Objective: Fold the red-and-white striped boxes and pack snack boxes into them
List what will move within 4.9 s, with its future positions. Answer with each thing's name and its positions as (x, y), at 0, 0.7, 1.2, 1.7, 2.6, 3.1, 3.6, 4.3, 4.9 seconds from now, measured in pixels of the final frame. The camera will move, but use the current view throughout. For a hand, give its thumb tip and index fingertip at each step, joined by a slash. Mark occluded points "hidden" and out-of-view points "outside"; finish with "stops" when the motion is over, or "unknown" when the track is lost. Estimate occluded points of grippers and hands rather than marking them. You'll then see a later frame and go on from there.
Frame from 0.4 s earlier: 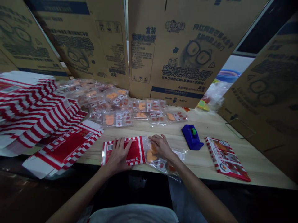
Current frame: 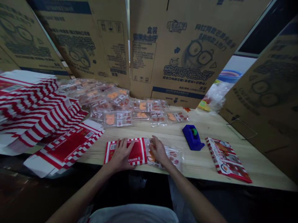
red-and-white striped box: (126, 152) (127, 154) (134, 156) (133, 160) (142, 194) (142, 196) (143, 199) (144, 198) (145, 196)
clear plastic snack pack: (165, 155) (161, 156) (157, 158) hidden hidden hidden hidden hidden hidden
left hand: (132, 165)/(133, 141) (132, 172)/(136, 145) (138, 173)/(142, 146) (142, 158)/(131, 141) (137, 178)/(136, 163) (135, 165)/(132, 157) (137, 166)/(138, 167) (139, 170)/(142, 166) (139, 168)/(142, 164)
right hand: (151, 145)/(148, 137) (158, 143)/(154, 142) (156, 153)/(155, 147) (153, 155)/(161, 155) (155, 166)/(153, 163) (153, 165)/(153, 160) (153, 168)/(153, 166) (158, 172)/(156, 170) (156, 166)/(158, 170)

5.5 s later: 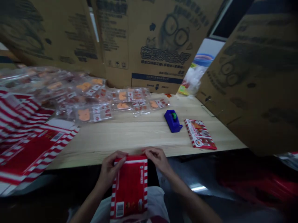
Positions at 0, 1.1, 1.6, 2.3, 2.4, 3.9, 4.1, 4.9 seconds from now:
red-and-white striped box: (130, 187) (133, 184) (135, 186) (136, 186) (134, 183) (209, 134) (214, 136) (208, 134)
red-and-white striped box: (26, 152) (26, 152) (26, 152) (26, 152) (26, 152) hidden hidden (113, 148)
left hand: (126, 158)/(126, 161) (128, 155)/(127, 159) (133, 156)/(132, 159) (133, 161)/(132, 161) (129, 159)/(127, 159) unknown
right hand: (148, 149)/(146, 151) (181, 130)/(182, 134) (140, 160)/(144, 156) (138, 156)/(136, 158) (138, 151)/(140, 152) (213, 142)/(211, 148) (224, 148)/(226, 152) (156, 151)/(157, 138)

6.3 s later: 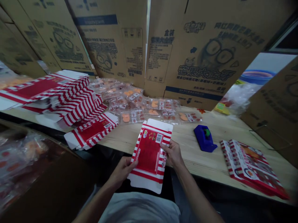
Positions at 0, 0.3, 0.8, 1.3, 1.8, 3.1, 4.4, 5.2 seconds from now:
red-and-white striped box: (150, 155) (142, 181) (138, 180) (136, 166) (134, 161) (135, 157) (144, 163) (158, 162)
left hand: (140, 162)/(142, 168) (137, 153)/(140, 146) (138, 156)/(137, 143) (135, 148)/(135, 144) (135, 148)/(135, 153) (135, 148)/(134, 154) (136, 152)/(137, 151) (147, 150)/(145, 145)
right hand: (160, 145)/(160, 140) (154, 159)/(153, 153) (157, 158)/(159, 148) (155, 150)/(155, 146) (153, 151)/(152, 155) (148, 147)/(145, 155) (169, 152)/(168, 146) (214, 141)/(214, 144)

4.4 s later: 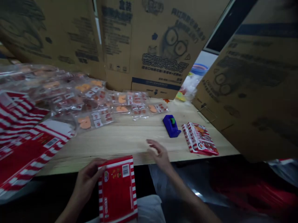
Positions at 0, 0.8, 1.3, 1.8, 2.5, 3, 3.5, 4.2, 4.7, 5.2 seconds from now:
red-and-white striped box: (117, 191) (127, 182) (120, 171) (105, 183) (108, 188) (109, 159) (109, 159) (103, 153) (105, 153) (107, 152)
clear plastic snack pack: (95, 120) (95, 120) (95, 120) (95, 120) (95, 120) (96, 117) (130, 129) (155, 140) (152, 146) (149, 148)
left hand: (109, 165)/(110, 163) (122, 158)/(119, 152) (123, 141)/(120, 138) (128, 150)/(127, 149) (123, 158)/(125, 156) (87, 162)/(81, 156) (111, 181)/(121, 146) (110, 169)/(114, 141) (115, 166)/(117, 139) (117, 165)/(119, 138)
right hand: (147, 153)/(145, 145) (182, 128)/(182, 130) (183, 135)/(183, 136) (151, 149)/(153, 151) (131, 162)/(122, 162) (114, 124)/(109, 122) (141, 136)/(141, 140) (151, 127)/(151, 128) (143, 132)/(137, 127) (137, 141)/(129, 138)

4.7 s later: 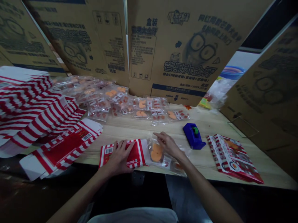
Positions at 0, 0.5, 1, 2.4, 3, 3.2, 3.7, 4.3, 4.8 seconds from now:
red-and-white striped box: (122, 154) (124, 154) (125, 155) (139, 186) (138, 200) (138, 195) (137, 200) stops
left hand: (130, 169)/(134, 143) (132, 168)/(135, 142) (131, 172)/(138, 145) (131, 169)/(128, 152) (132, 171)/(130, 169) (131, 165)/(130, 157) (133, 168)/(134, 172) (129, 167)/(125, 163) (129, 168)/(131, 168)
right hand: (159, 139)/(154, 133) (152, 147)/(145, 143) (151, 147)/(148, 143) (155, 161)/(156, 152) (151, 166)/(151, 169) (152, 164)/(153, 159) (149, 167)/(148, 173) (147, 168)/(146, 163) (147, 167)/(146, 167)

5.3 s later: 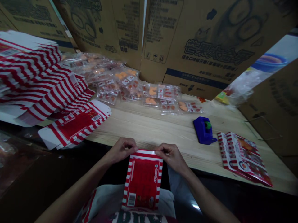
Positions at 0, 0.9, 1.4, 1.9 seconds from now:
red-and-white striped box: (143, 180) (146, 176) (145, 177) (147, 185)
left hand: (139, 150)/(137, 154) (141, 152)/(139, 153) (140, 154)/(137, 153) (144, 154)/(142, 155)
right hand: (155, 152)/(155, 155) (219, 134)/(218, 136) (217, 137)/(216, 139) (202, 142)/(202, 144)

